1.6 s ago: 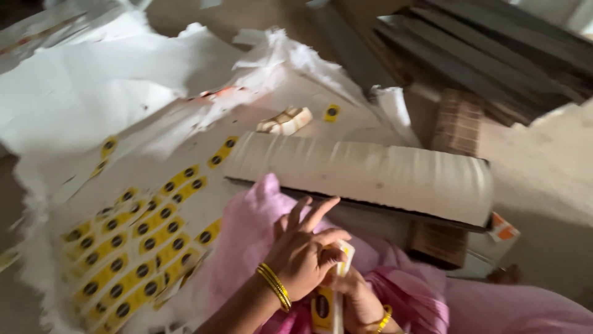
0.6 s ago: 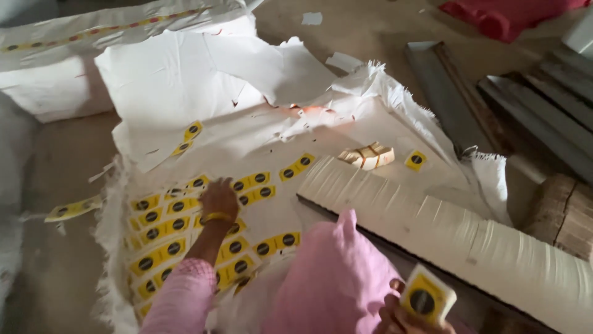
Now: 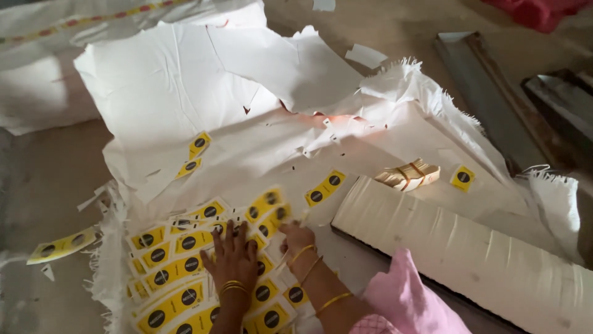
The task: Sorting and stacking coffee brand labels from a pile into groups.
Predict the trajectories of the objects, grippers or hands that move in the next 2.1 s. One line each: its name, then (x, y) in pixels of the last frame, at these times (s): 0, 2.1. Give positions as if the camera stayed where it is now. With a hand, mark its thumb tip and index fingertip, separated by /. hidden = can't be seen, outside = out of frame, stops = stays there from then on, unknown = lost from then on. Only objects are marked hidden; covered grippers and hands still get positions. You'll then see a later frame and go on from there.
small bunch of yellow coffee labels: (269, 213) (428, 315)
left hand: (252, 243)/(242, 224) (426, 321)/(423, 312)

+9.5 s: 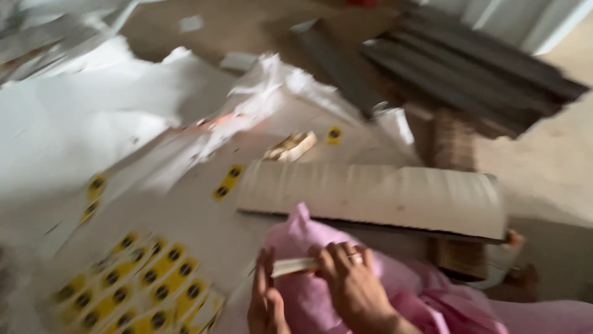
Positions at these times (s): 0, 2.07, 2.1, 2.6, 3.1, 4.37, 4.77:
stack of yellow coffee labels: (298, 266) (319, 275) (300, 272) (574, 199) (522, 199) hidden hidden
right hand: (321, 272)/(315, 249) (347, 287)/(345, 281) (355, 282)/(352, 278) (581, 204)/(585, 202) (533, 201)/(535, 201) unknown

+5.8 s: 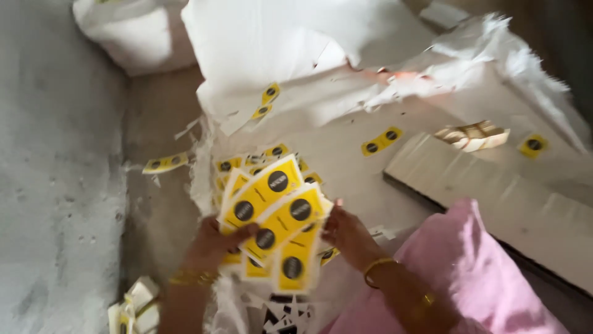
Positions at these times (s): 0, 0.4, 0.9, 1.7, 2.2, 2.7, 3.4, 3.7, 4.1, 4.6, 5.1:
bunch of yellow coffee labels: (276, 223) outside outside outside outside outside outside outside (508, 307) (505, 326) (507, 325)
left hand: (259, 236)/(255, 230) outside/(485, 308) outside/(585, 302) outside/(472, 320) (485, 318)/(462, 305) outside (545, 315)/(543, 311) outside (473, 311)/(479, 287) (458, 313)/(451, 271) (452, 329)/(436, 277)
right hand: (339, 211)/(328, 217) outside outside outside outside outside outside outside outside outside/(545, 316) outside/(533, 324)

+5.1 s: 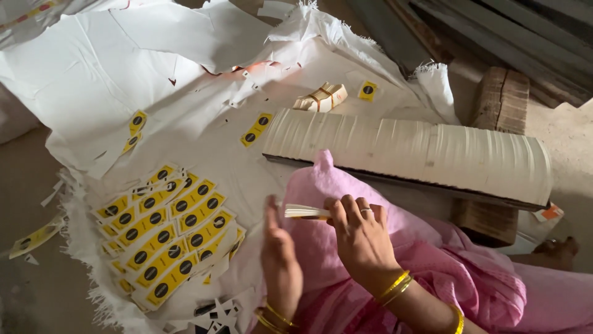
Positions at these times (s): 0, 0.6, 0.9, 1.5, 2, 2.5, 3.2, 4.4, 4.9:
bunch of yellow coffee labels: (315, 212) (329, 222) (329, 225) (314, 221) (526, 165) outside (549, 173) hidden hidden
left hand: (283, 234)/(277, 206) (329, 244)/(311, 203) (329, 247)/(313, 207) (289, 230)/(299, 214) (333, 203)/(328, 180) (571, 173)/(582, 130) (552, 168)/(540, 117) (492, 164)/(496, 144) unknown
right hand: (334, 220)/(332, 205) (440, 186)/(391, 182) (400, 200)/(358, 193) (343, 228)/(338, 216) (492, 187)/(490, 177) outside (556, 165)/(561, 164) (513, 166)/(523, 147) (504, 150)/(509, 139)

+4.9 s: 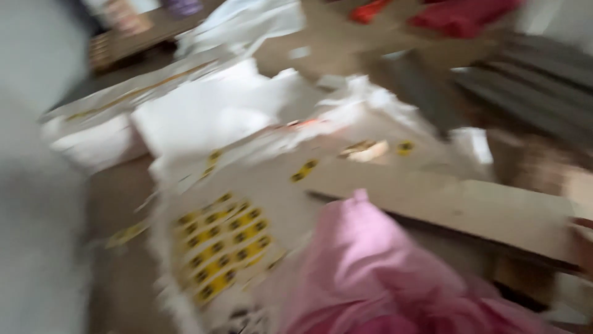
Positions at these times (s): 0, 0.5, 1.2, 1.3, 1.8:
right hand: (519, 218)/(525, 207) (440, 223)/(437, 213) (239, 265)/(232, 256) (238, 266)/(231, 257) (241, 266)/(229, 242)

